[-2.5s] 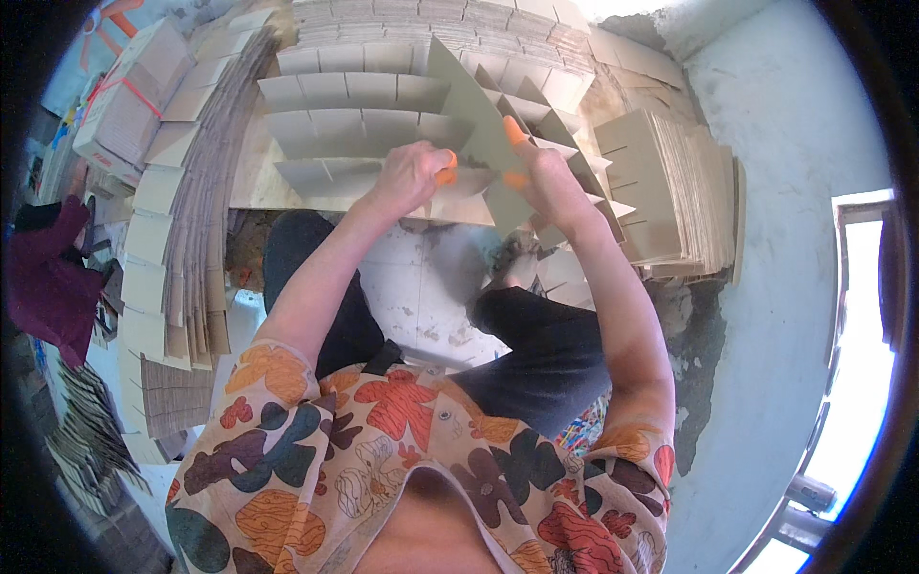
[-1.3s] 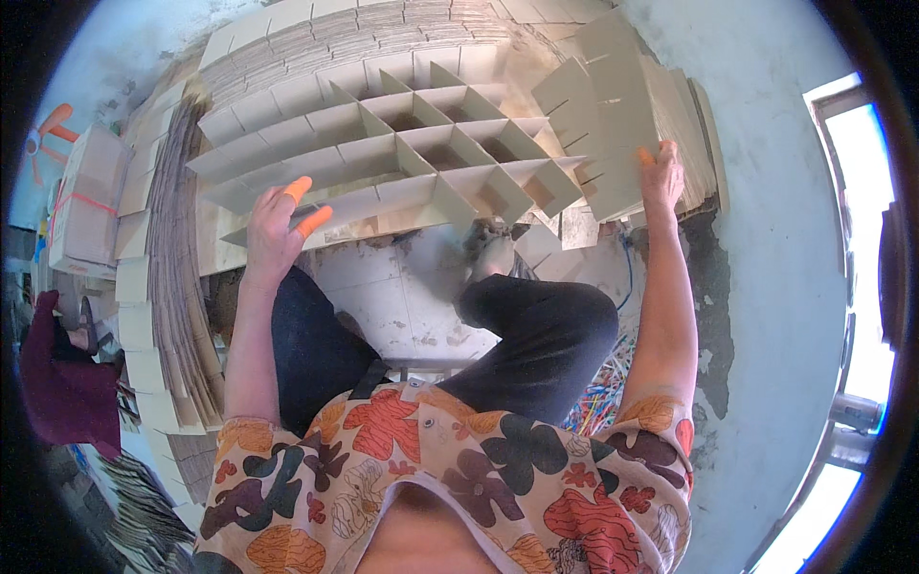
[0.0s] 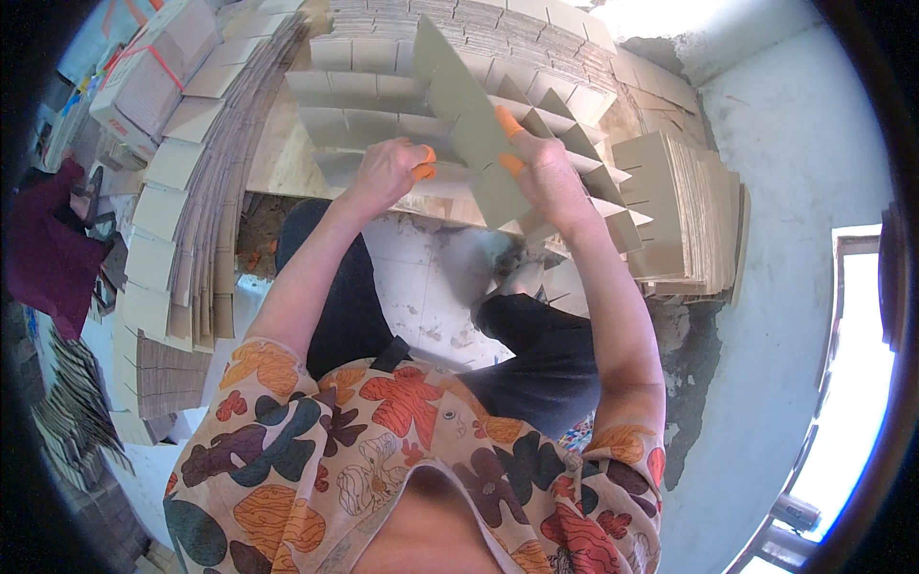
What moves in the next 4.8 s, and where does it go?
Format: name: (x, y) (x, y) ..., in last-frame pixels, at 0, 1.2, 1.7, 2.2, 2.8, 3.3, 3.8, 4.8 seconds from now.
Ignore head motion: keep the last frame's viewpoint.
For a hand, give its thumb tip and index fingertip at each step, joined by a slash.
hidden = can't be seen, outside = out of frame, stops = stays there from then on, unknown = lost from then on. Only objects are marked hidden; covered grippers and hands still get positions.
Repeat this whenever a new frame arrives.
cardboard partition grid: (438, 136) (498, 152) (497, 151) (451, 140) (467, 151) (473, 146) (475, 148) (492, 155)
short slotted cardboard divider: (467, 122) (477, 150) stops
short slotted cardboard divider: (649, 204) (649, 204) (673, 197) (537, 101) (422, 118) (416, 124) (422, 145) (422, 145)
short slotted cardboard divider: hidden hidden hidden hidden (649, 198) (649, 198) (649, 198) (720, 153)
left hand: (429, 171)/(426, 161) (388, 177)/(391, 144) (391, 174)/(389, 146) (382, 169)/(379, 151) (392, 171)/(386, 161) (389, 164)/(386, 155) (392, 172)/(391, 152) (355, 170)/(347, 138)
right hand: (511, 161)/(499, 126) (660, 250)/(682, 235) (693, 231)/(696, 242) (584, 153)/(611, 109) (468, 153)/(472, 145) (453, 144)/(450, 130) (521, 158)/(515, 142) (709, 213)/(725, 215)

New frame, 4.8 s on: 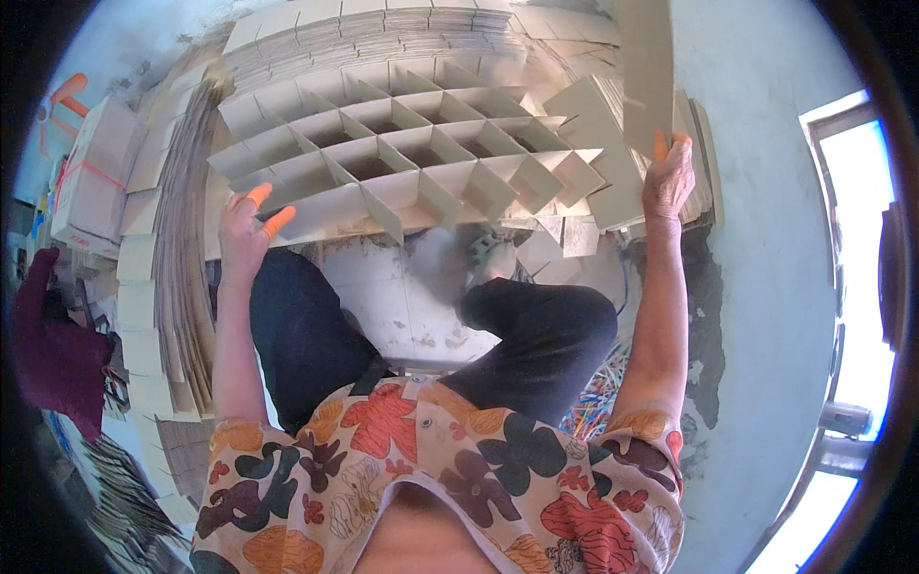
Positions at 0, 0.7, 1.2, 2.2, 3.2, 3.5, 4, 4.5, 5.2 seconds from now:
cardboard partition grid: (409, 155) (380, 157) (384, 157) (377, 157) (359, 165) (124, 257) (151, 275) hidden hidden
short slotted cardboard divider: (646, 72) (273, 157) (268, 165) (293, 190) hidden hidden hidden hidden hidden
thick stack of long slotted cardboard strips: hidden hidden hidden hidden (365, 11) (365, 11) (365, 11) (365, 11) (351, 32)
left hand: (286, 214)/(268, 188) (285, 212)/(280, 204) (287, 208)/(280, 204) (286, 212)/(272, 188) (306, 171)/(314, 149) (146, 265)/(133, 239) (162, 251)/(160, 247) (245, 86)/(233, 73) (208, 53)/(209, 59)
right hand: (655, 138)/(673, 134) (339, 173)/(325, 125) (324, 179)/(318, 167) (330, 188)/(331, 173) (438, 167)/(423, 150) (527, 190)/(525, 168) (641, 287)/(646, 275) (615, 153)/(627, 139) (505, 5)/(511, 22)

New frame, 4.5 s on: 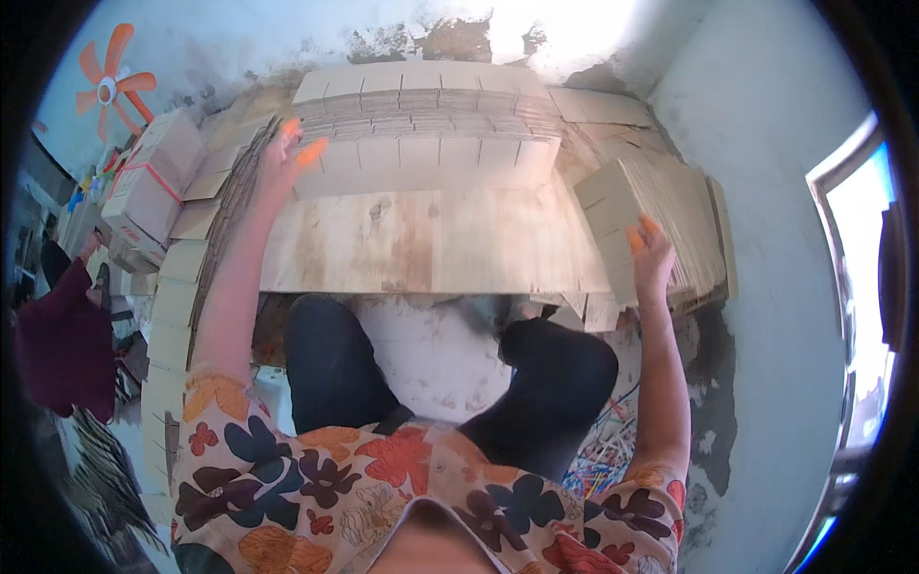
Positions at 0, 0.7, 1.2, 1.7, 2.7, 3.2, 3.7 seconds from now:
thick stack of long slotted cardboard strips: (424, 83) (402, 101) (413, 75) (431, 85) (427, 188) (427, 168) (430, 169)
left hand: (310, 139)/(298, 123) (270, 96)/(270, 101) (258, 47)/(268, 41) (205, 128)/(207, 119) (398, 259)/(397, 253) (412, 218)/(404, 216) (447, 100)/(441, 78)
right hand: (632, 232)/(643, 218) (540, 88)/(544, 104) (553, 86)/(550, 90) (642, 80)/(645, 70) (515, 237)/(522, 238) (487, 210)/(491, 211) (457, 211)/(459, 206)

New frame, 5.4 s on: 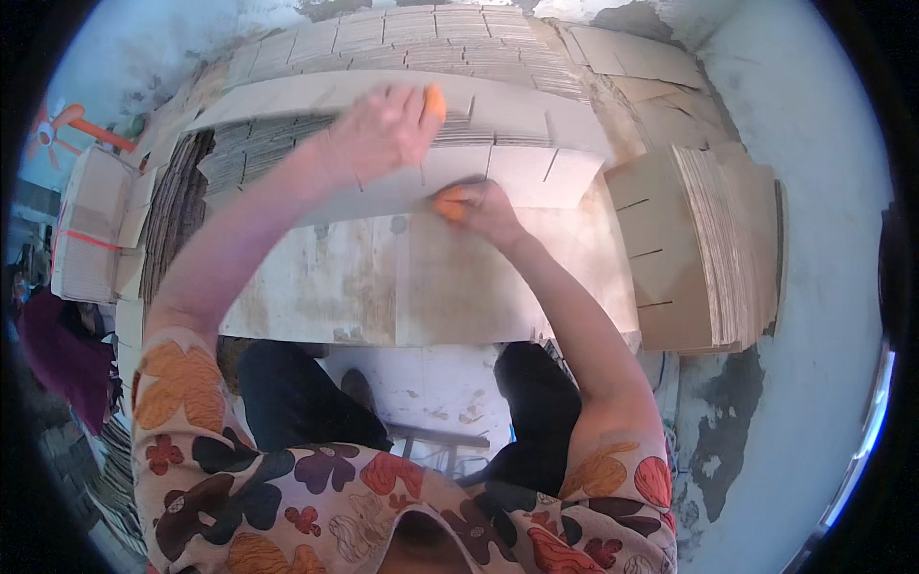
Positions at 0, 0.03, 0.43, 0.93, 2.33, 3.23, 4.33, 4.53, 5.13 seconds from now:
thin bundle of long slotted cardboard strips: (395, 100) (403, 111) (401, 118) (411, 117) (395, 109) stops
long slotted cardboard strip: hidden hidden hidden (412, 109) (381, 268) (404, 302) (388, 328) (403, 330) (449, 338)
long slotted cardboard strip: hidden hidden hidden hidden (389, 118) (394, 113) (376, 250) (389, 313) (420, 310)
short slotted cardboard divider: (658, 247) (658, 247) (658, 247) (666, 245) (673, 167) (621, 186) (634, 189) stops
left hand: (405, 115)/(428, 85) (404, 136)/(427, 105) (457, 165)/(455, 132) (489, 141)/(492, 136) (511, 278)/(516, 267) (499, 145)/(500, 136) (528, 276)/(532, 264) (543, 314)/(550, 283) (509, 124)/(501, 123)
right hand: (440, 207)/(440, 206) (439, 208)/(440, 205) (598, 261)/(610, 248) (692, 284)/(713, 270) (606, 274)/(606, 273) (575, 263)/(572, 270) (610, 264)/(616, 257) (612, 275)/(617, 258) (622, 275)/(616, 264)

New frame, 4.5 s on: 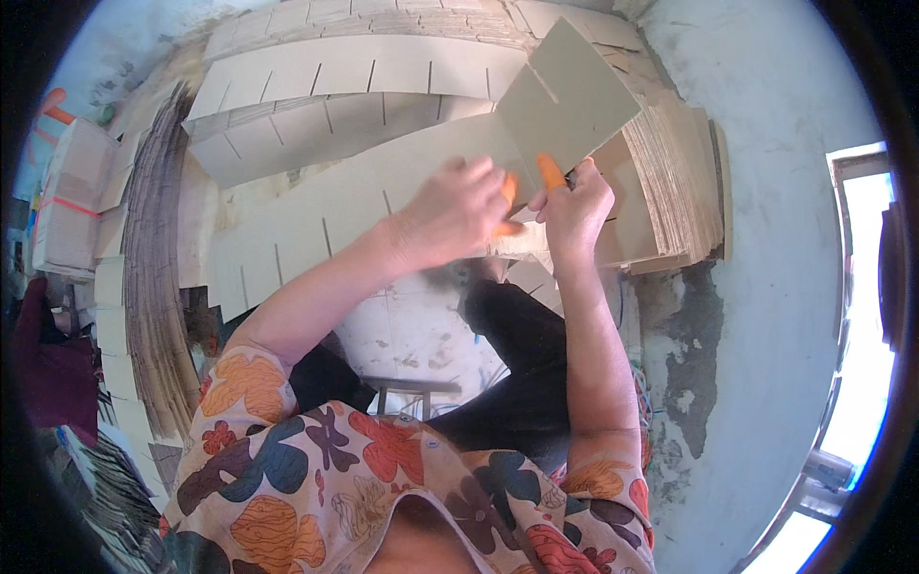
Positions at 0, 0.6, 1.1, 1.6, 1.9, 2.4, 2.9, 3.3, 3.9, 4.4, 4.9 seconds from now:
long slotted cardboard strip: (368, 246) (410, 249) (412, 251) (412, 249) (397, 243) (376, 235) (392, 235) (391, 227) (393, 225) (388, 225) (395, 243)
long slotted cardboard strip: (359, 204) (385, 200) (388, 201) (385, 205) (378, 202) (368, 198) (381, 203) (387, 199) (390, 200) (385, 196) (358, 209)
long slotted cardboard strip: (359, 66) (352, 66) (351, 64) (341, 91) (353, 173) (358, 161) (368, 171) (375, 168) (364, 175) stops
short slotted cardboard divider: (557, 112) (557, 109) (549, 106) (547, 96) (554, 91) (517, 158) (529, 192) (529, 192) (529, 192) (529, 192) hidden
short slotted cardboard divider: (626, 201) (626, 201) (626, 201) (626, 201) (626, 201) (626, 201) (626, 201) (626, 201) (638, 213) (736, 304) (546, 297)
left hand: (492, 214)/(494, 185) (452, 73)/(445, 72) (459, 56)/(476, 44) (456, 81)/(471, 69) (494, 156)/(509, 141) (376, 231)/(355, 176) (367, 237)/(336, 177) (372, 220)/(342, 157) (375, 233)/(350, 189) (396, 235)/(390, 209) (397, 251)/(392, 241)
right hand: (549, 182)/(552, 167) (557, 180)/(551, 170) (551, 182)/(549, 173) (537, 160)/(549, 170) (546, 164)/(550, 162) (520, 140)/(518, 136) (628, 194)/(651, 168) (627, 219)/(654, 195) (640, 213)/(656, 210) (692, 194)/(706, 180) (588, 208)/(599, 169)

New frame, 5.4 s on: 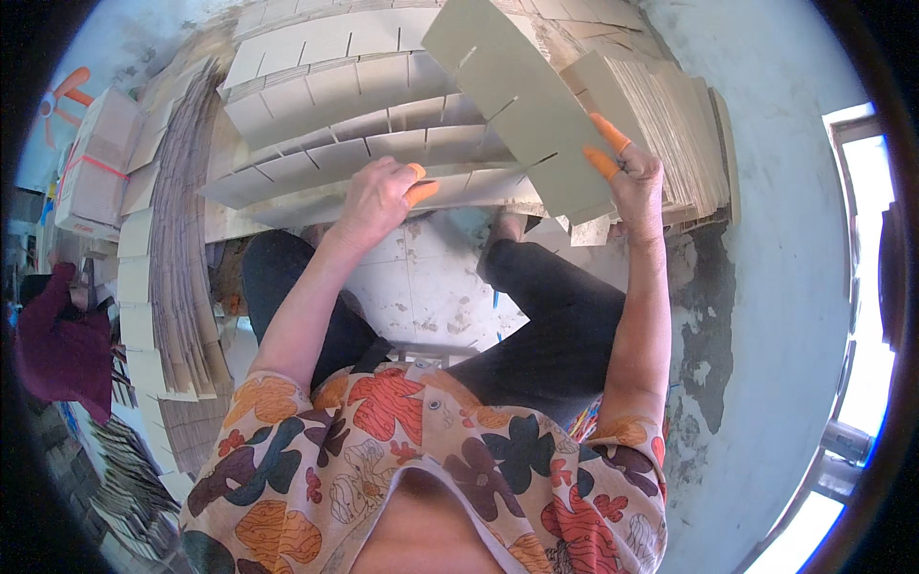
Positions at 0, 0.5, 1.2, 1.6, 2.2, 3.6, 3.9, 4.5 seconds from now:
long slotted cardboard strip: (376, 154) (394, 149) stops
long slotted cardboard strip: (381, 123) (382, 119) (373, 116) (371, 115) (370, 107) stops
short slotted cardboard divider: (520, 108) (524, 108) (507, 98) (504, 114) (487, 116) (498, 147) (498, 147) hidden
short slotted cardboard divider: (600, 100) (600, 100) (600, 100) (600, 100) (600, 100) (600, 100) (666, 83) (494, 107)
left hand: (426, 189)/(417, 177) (401, 147)/(400, 132) (392, 104)/(386, 103) (393, 100)/(388, 98) (405, 90)/(398, 78) (450, 192)/(438, 140) (535, 160)/(525, 99) (422, 170)/(407, 143)
right hand: (587, 156)/(596, 120) (578, 156)/(582, 119) (576, 164)/(580, 129) (569, 170)/(567, 134) (552, 163)/(544, 126) (644, 168)/(664, 152) (679, 154)/(697, 145) (568, 147)/(574, 90)

